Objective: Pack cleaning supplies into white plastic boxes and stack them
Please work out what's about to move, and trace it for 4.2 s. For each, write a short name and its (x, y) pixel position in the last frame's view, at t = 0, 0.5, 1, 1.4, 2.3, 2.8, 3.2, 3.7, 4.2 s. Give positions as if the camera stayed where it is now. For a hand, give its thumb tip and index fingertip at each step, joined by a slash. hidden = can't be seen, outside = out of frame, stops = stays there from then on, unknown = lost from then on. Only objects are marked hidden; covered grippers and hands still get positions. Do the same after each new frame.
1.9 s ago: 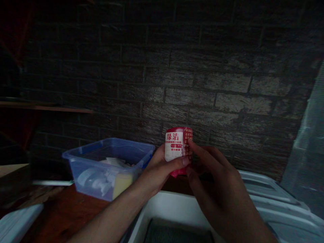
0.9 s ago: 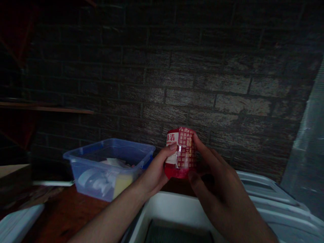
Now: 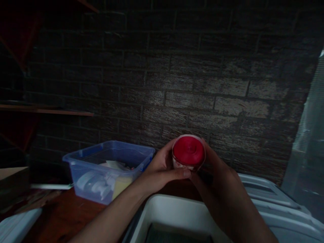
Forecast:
red roll of trash bags: (188, 154) (191, 164) (191, 163) (190, 162) (186, 162) (188, 156) (187, 170) (191, 216) (232, 206)
left hand: (192, 174)/(189, 139) (195, 177)/(193, 143) (194, 179)/(193, 142) (188, 155)/(192, 155) (175, 144)/(190, 150) (182, 150)/(178, 135) (186, 171)/(182, 137) (197, 196)/(201, 164) (195, 180)/(208, 170)
right hand: (192, 169)/(194, 138) (197, 170)/(194, 142) (192, 167)/(194, 149) (196, 166)/(203, 137) (198, 168)/(195, 147) (186, 181)/(195, 143) (195, 184)/(199, 145) (206, 233)/(187, 173) outside/(217, 185)

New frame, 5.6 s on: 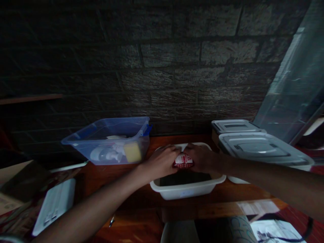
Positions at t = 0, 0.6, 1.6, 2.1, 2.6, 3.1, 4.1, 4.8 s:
left hand: (178, 167)/(183, 157) (180, 169)/(180, 158) (178, 166)/(180, 161) (178, 166)/(181, 160) (176, 146)/(178, 147) (177, 144)/(178, 145) (169, 143)/(171, 143) (126, 116)/(129, 118)
right hand: (188, 169)/(185, 157) (195, 169)/(188, 156) (193, 165)/(190, 155) (192, 165)/(191, 156) (191, 155)/(189, 148) (188, 145)/(186, 143) (176, 139)/(177, 140) (141, 125)/(142, 127)

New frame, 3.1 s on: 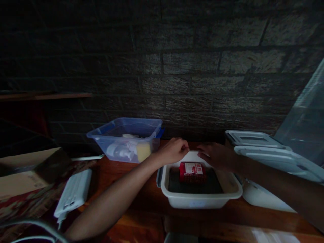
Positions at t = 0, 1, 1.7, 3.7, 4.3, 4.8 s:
left hand: (189, 150)/(190, 151) (182, 148)/(184, 148) (144, 117)/(146, 119) (133, 131)/(132, 129) (136, 128)/(131, 127) (138, 132)/(134, 134)
right hand: (200, 153)/(198, 150) (189, 145)/(190, 146) (157, 127)/(157, 129) (138, 144)/(141, 142) stops

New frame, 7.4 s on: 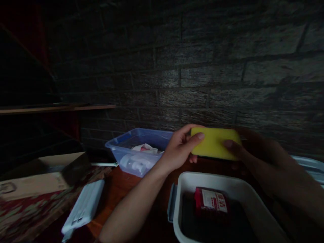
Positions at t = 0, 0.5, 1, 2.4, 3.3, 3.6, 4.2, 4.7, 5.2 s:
yellow and green sponge: (215, 143) (226, 157) (216, 147) (217, 139) (211, 138) (212, 140) (210, 140) (215, 141) (217, 144)
left hand: (205, 135)/(205, 131) (237, 182)/(234, 150) (216, 159)/(210, 134) (198, 145)/(203, 129) (189, 132)/(198, 123) (194, 147)/(193, 117) (196, 151)/(188, 116) (200, 148)/(201, 129) (205, 154)/(210, 135)

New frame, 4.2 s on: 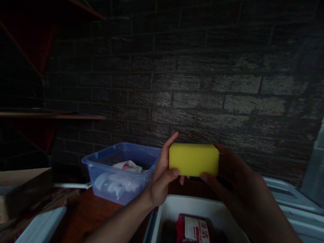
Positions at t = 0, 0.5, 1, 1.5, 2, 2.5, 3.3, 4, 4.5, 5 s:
yellow and green sponge: (194, 160) (199, 161) (201, 164) (203, 171) (197, 165) (201, 161) (198, 164) (198, 161) (201, 162) (205, 159)
left hand: (180, 171)/(176, 136) (185, 168)/(187, 149) (188, 174)/(194, 155) (196, 181)/(198, 160) (194, 174)/(190, 158) (196, 166)/(192, 154) (178, 151)/(188, 143) (197, 180)/(184, 141) (189, 165)/(186, 141) (194, 168)/(191, 154)
right hand: (205, 174)/(212, 147) (213, 171)/(213, 155) (212, 175)/(213, 152) (218, 175)/(204, 161) (216, 176)/(208, 163) (212, 174)/(211, 158) (221, 174)/(210, 157) (206, 176)/(214, 144) (212, 171)/(217, 145) (220, 166)/(217, 153)

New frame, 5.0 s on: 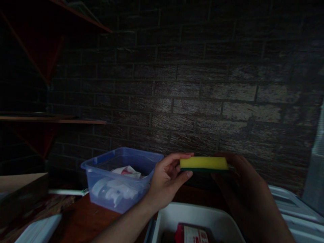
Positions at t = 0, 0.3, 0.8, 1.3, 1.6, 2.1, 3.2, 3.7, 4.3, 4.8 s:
yellow and green sponge: (204, 164) (204, 165) (202, 164) (198, 167) (209, 181) (217, 232) outside outside outside outside
left hand: (193, 173)/(191, 159) (193, 176)/(188, 156) (189, 166)/(184, 149) (186, 160)/(185, 150) (197, 182)/(196, 159) (204, 237)/(205, 205) unknown
right hand: (219, 172)/(216, 158) (217, 174)/(214, 157) (214, 176)/(214, 154) (208, 182)/(210, 153) (222, 197)/(219, 170) (236, 236)/(224, 211) outside outside outside outside

